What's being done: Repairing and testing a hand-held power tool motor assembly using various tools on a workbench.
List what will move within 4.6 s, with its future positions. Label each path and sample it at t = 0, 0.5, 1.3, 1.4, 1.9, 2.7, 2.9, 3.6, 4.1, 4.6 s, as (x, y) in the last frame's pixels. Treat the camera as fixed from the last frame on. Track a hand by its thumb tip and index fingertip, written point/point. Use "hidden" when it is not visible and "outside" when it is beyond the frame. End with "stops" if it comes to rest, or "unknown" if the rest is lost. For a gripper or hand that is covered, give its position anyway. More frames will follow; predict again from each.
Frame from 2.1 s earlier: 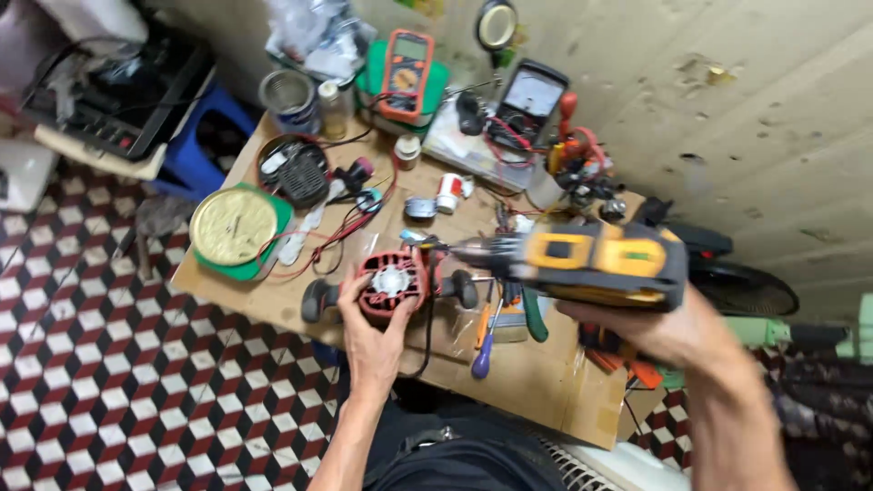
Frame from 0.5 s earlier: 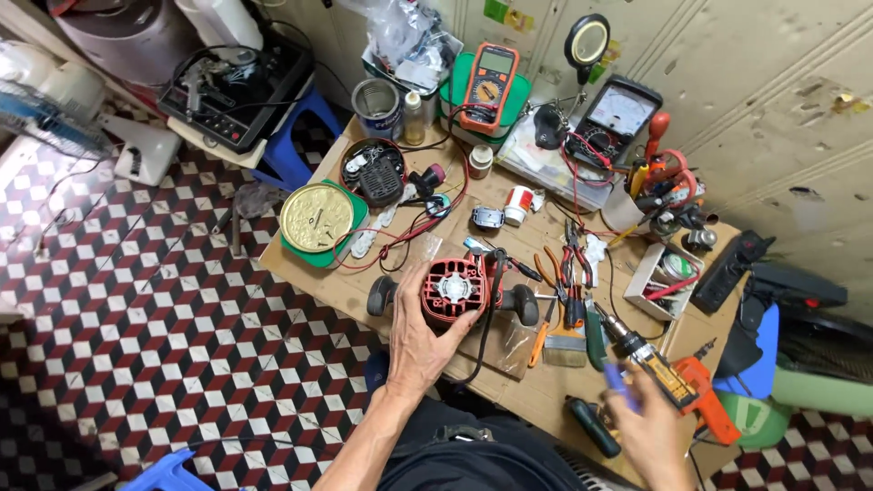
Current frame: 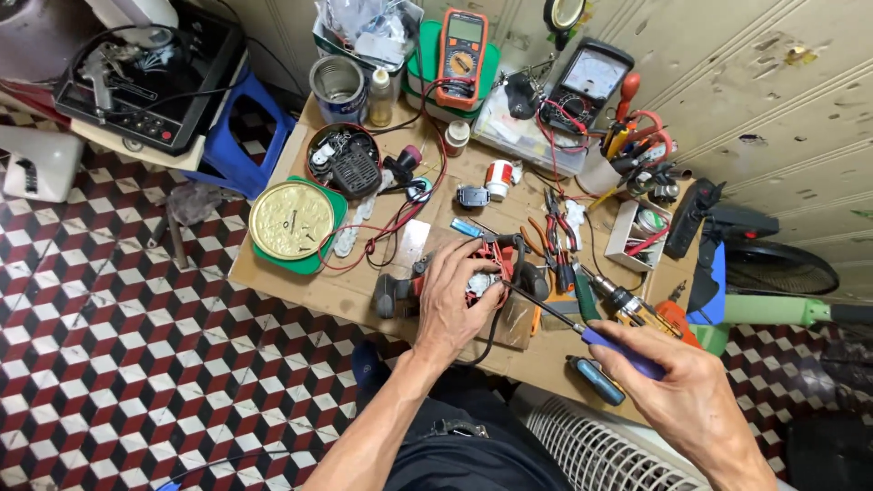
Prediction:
red plunge router: (471, 282) (467, 277) (475, 276) (468, 271) (453, 265) (458, 271) (463, 275) (474, 275) stops
purple-handled screwdriver: (600, 341) (580, 335) (517, 279) (507, 271) (507, 262) (483, 255) (518, 280) (557, 257) stops
left hand: (496, 288)/(488, 265) (497, 289)/(488, 268) (504, 294)/(476, 242) (504, 294)/(477, 241) (497, 293)/(470, 239) (500, 296)/(473, 242) (503, 301)/(477, 248) (499, 292)/(492, 270) (481, 304)/(458, 267) (475, 302)/(461, 276)
right hand: (598, 357)/(598, 325) (586, 350)/(587, 320) (578, 304)/(552, 281) (566, 299)/(558, 283) (569, 305)/(534, 266) (493, 236)/(522, 227) (562, 214)/(558, 243) (581, 240)/(577, 281) (542, 231)/(544, 251) (562, 227)/(558, 252)

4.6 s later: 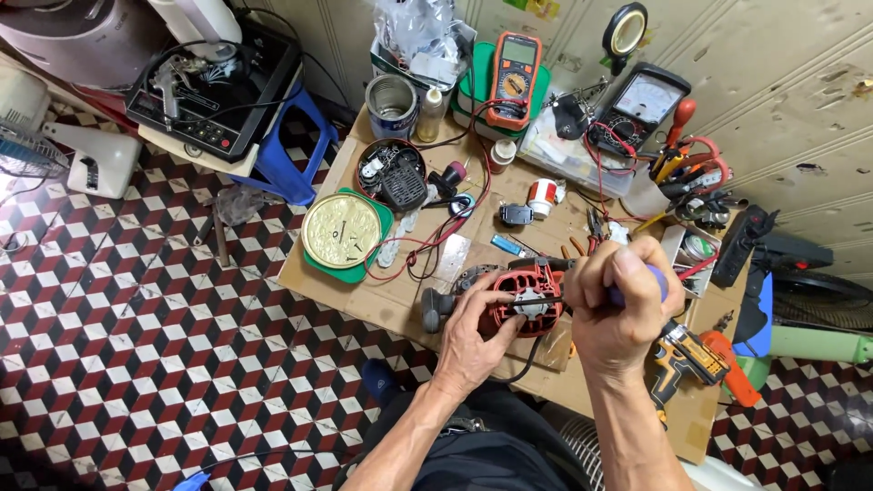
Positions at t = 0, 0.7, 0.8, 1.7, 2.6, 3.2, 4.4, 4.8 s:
red plunge router: (518, 300) (519, 301) (518, 301) (497, 300) (505, 288) (534, 293) (519, 335) (511, 301)
purple-handled screwdriver: (630, 289) (630, 303) (639, 303) (573, 302) (585, 304) (686, 308) (629, 236) (629, 236)
left hand: (519, 322)/(506, 294) (515, 317)/(505, 295) (513, 315)/(505, 295) (513, 314)/(509, 295) (529, 322)/(511, 289) (452, 295)/(432, 279) (460, 323)/(445, 326) (463, 329)/(448, 321)
right hand: (630, 256)/(621, 280) (632, 274)/(619, 293) (648, 272)/(632, 292) (531, 328)/(540, 328) (564, 266)/(556, 302) (738, 291)/(727, 291) (559, 274)/(563, 273) (528, 236)/(523, 238)

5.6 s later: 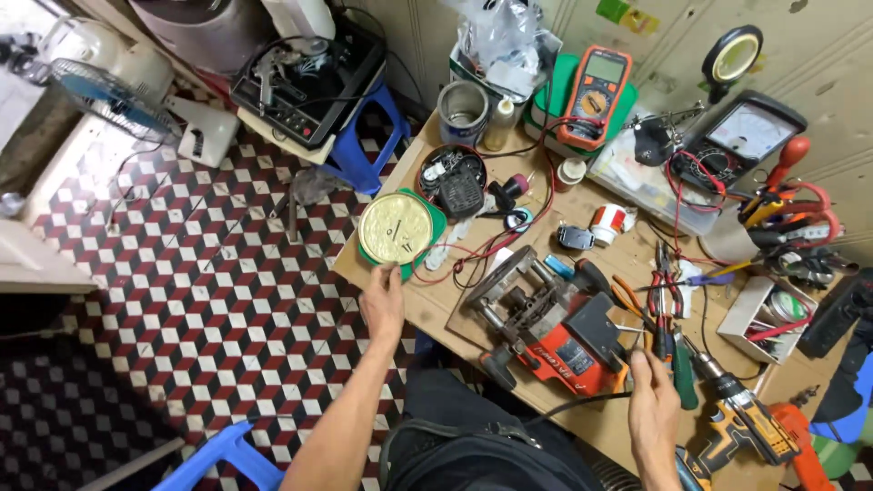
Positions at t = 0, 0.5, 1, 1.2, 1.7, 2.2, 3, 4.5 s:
red plunge router: (559, 334) (555, 331) (563, 333) (563, 333) (563, 333) (563, 333) (563, 333) (569, 369)
black vented motor cover: (461, 194) (461, 194) (461, 194) (461, 194) (474, 193) (488, 178) (591, 402) (613, 301)
left hand: (396, 270)/(395, 267) (400, 250)/(404, 235) (408, 246)/(401, 238) (417, 250)/(415, 244) (473, 218)/(471, 169) (516, 209)/(501, 155) (649, 452)/(644, 371) (479, 350)/(480, 360)
right hand: (639, 359)/(635, 357) (541, 372)/(552, 363) (481, 345)/(482, 337) (468, 294)/(452, 295) (525, 343)/(511, 340) (665, 481)/(660, 466) (697, 422)/(665, 411) (636, 298)/(619, 318)

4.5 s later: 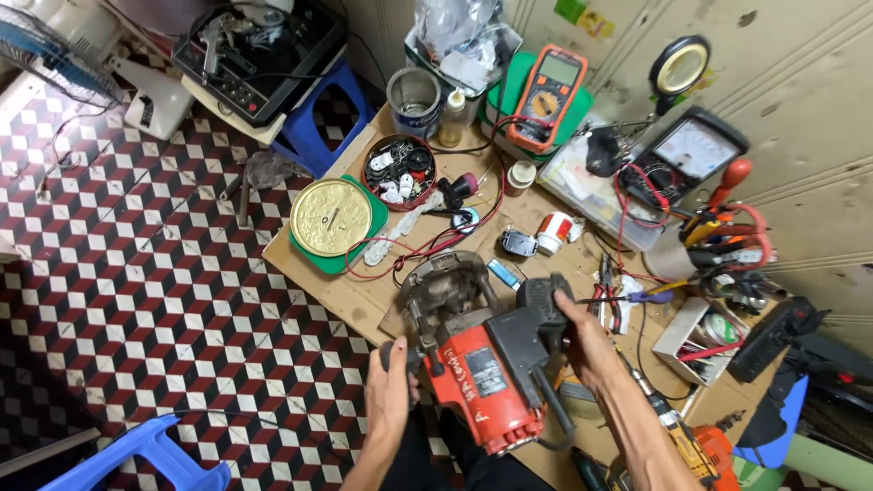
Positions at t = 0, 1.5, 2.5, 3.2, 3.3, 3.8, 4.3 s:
red plunge router: (484, 361) (453, 358) (528, 342) (528, 342) (528, 342) (528, 342) (478, 342)
black vented motor cover: (548, 300) (500, 329) (413, 280) (469, 325) (482, 334) stops
left hand: (398, 341)/(404, 352) (488, 401)/(439, 295) (378, 317)/(413, 272) (467, 379)/(442, 285) (469, 381)/(459, 294) (484, 376)/(475, 292) (477, 377)/(474, 294)
right hand: (558, 294)/(544, 314) (513, 330)/(506, 340) (512, 393)/(526, 392) (503, 390)/(520, 396) (504, 393)/(521, 394) (539, 360)/(543, 357) (521, 266)/(563, 227)

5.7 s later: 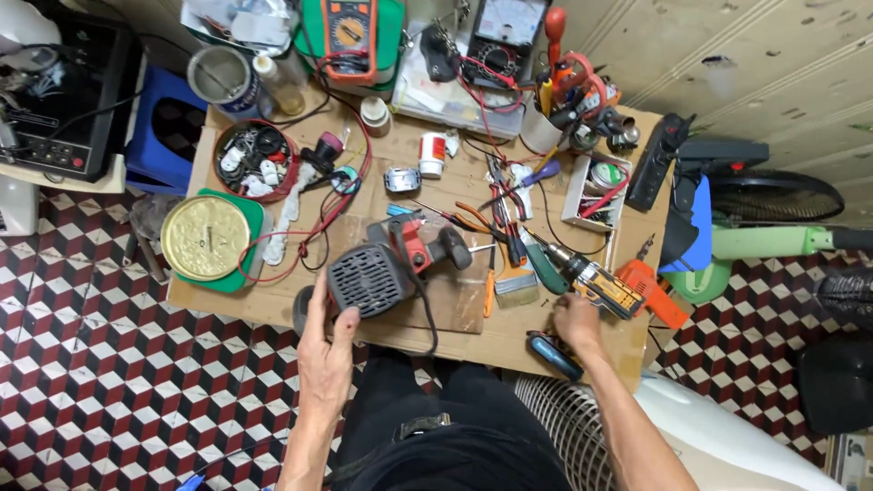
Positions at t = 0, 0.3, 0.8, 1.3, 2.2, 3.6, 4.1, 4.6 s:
yellow and black cordless drill: (596, 284) (596, 284) (596, 284) (596, 284) (596, 284) (596, 284) (613, 298) (774, 401)
red plunge router: (389, 266) (397, 264) (398, 269) (398, 271) (357, 304) (403, 265) stops
black vented motor cover: (364, 280) (363, 280) (365, 279) (366, 278) (359, 294) (387, 281) stops
small flat paintbrush: (516, 285) (516, 285) (516, 285) (525, 259) stops
left hand: (354, 309)/(324, 270) (348, 312)/(319, 278) (347, 310)/(319, 276) (350, 308)/(319, 275) (380, 325)/(320, 275) (370, 351)/(365, 328) (512, 365)/(507, 345) (545, 310)/(534, 304)
right hand: (559, 300)/(557, 299) (543, 297)/(548, 299) (535, 297)/(533, 293) (558, 259)/(553, 247) (379, 265)/(380, 249) (599, 338)/(606, 329) (575, 325)/(582, 318) (727, 387)/(725, 374)

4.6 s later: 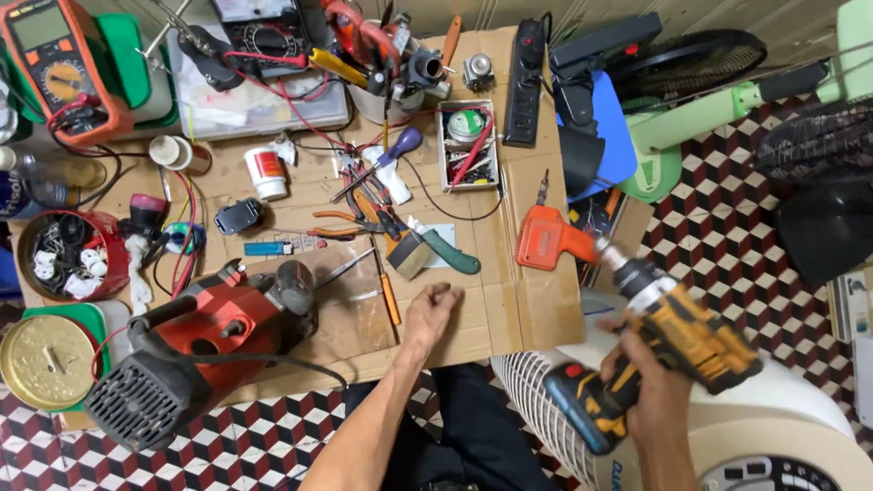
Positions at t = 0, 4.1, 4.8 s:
yellow and black cordless drill: (671, 338) hidden (23, 439)
red plunge router: (205, 341) (205, 341) (171, 381)
black vented motor cover: (140, 401) (140, 401) (76, 438)
left hand: (455, 293)/(447, 288) (140, 447)/(144, 431) (103, 486)/(58, 475)

